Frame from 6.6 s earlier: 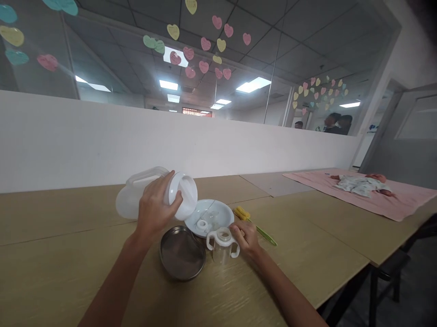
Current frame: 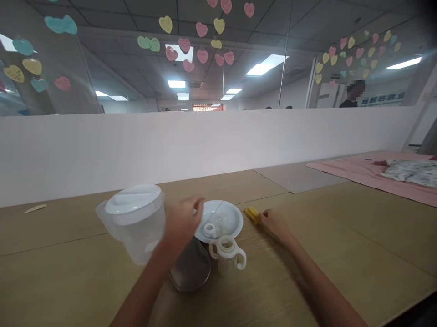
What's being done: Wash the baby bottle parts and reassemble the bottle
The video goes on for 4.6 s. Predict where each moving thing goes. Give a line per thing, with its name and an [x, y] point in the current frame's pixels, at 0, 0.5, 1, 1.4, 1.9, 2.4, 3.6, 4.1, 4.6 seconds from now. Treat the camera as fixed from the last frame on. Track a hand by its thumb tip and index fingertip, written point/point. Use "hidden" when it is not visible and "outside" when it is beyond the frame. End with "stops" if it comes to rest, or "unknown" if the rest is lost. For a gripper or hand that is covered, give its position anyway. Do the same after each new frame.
yellow sponge brush with green handle: [257, 219] [250, 214] [240, 205] [237, 202] [237, 200] [237, 204] [237, 209] stops
bottle straw with white weight: hidden hidden hidden [225, 206] [225, 195] [217, 190] [195, 244] [189, 248] [193, 251]
left hand: [199, 203]/[203, 201] [218, 224]/[223, 225] [222, 224]/[224, 225] [218, 211]/[221, 211] [223, 193]/[222, 200] [212, 187]/[219, 186] [197, 232]/[192, 235] [195, 231]/[189, 232] [189, 237]/[188, 234]
right hand: [262, 216]/[263, 222] [261, 225]/[252, 214] [246, 216]/[240, 210] [249, 219]/[241, 207] [253, 221]/[242, 205] [251, 220]/[244, 209] [252, 220]/[248, 220] stops

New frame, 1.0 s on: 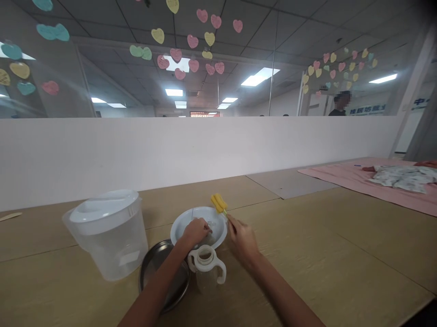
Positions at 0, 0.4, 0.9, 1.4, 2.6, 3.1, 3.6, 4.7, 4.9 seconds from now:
bottle straw with white weight: hidden [199, 214] [189, 201] [185, 195] [152, 258] [154, 262] [156, 265] [151, 289] [151, 289]
left hand: [206, 232]/[208, 233] [200, 219]/[205, 219] [202, 199]/[202, 207] [193, 193]/[201, 192] [174, 243]/[167, 246] [175, 241]/[168, 243] [168, 248]/[166, 244] [200, 228]/[202, 220] [201, 228]/[201, 221]
right hand: [231, 224]/[225, 217] [232, 227]/[225, 215] [236, 230]/[225, 213] [234, 228]/[227, 217] [236, 228]/[232, 228] stops

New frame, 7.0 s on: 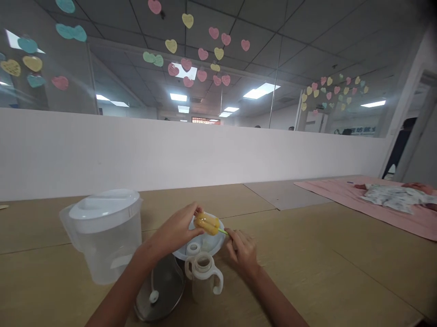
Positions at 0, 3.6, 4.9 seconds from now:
clear bottle cap: [205, 222] hidden [156, 261]

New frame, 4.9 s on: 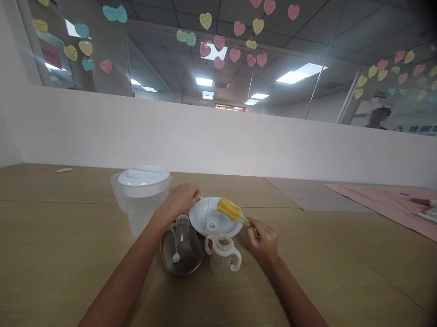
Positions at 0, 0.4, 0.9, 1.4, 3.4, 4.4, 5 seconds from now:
white bottle collar ring: [212, 226] [212, 226] [212, 226] [212, 226] hidden [225, 206] [182, 238]
clear silicone nipple: [199, 197] [187, 237] [183, 242] [183, 242] [183, 242] [183, 242] hidden
left hand: [200, 201]/[200, 202] [184, 236]/[189, 235] [176, 233]/[184, 223] unknown

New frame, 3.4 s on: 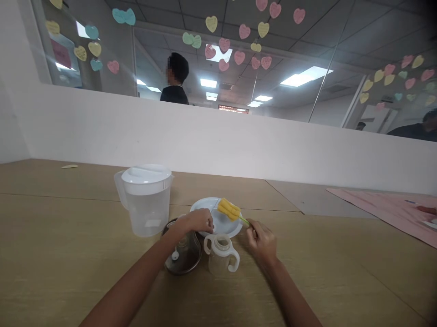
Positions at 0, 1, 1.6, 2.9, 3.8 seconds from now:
yellow sponge brush with green handle: [238, 216] [242, 219] [240, 219] [251, 208] [234, 211]
baby bottle with white handles: [221, 254] [221, 254] [221, 254] [221, 242] [201, 202]
white bottle collar ring: hidden [225, 207] [182, 236] [182, 241] [182, 241]
right hand: [252, 228]/[246, 223] [254, 230]/[246, 224] [255, 230]/[247, 226] [259, 224]/[253, 214] [247, 222]/[249, 220]

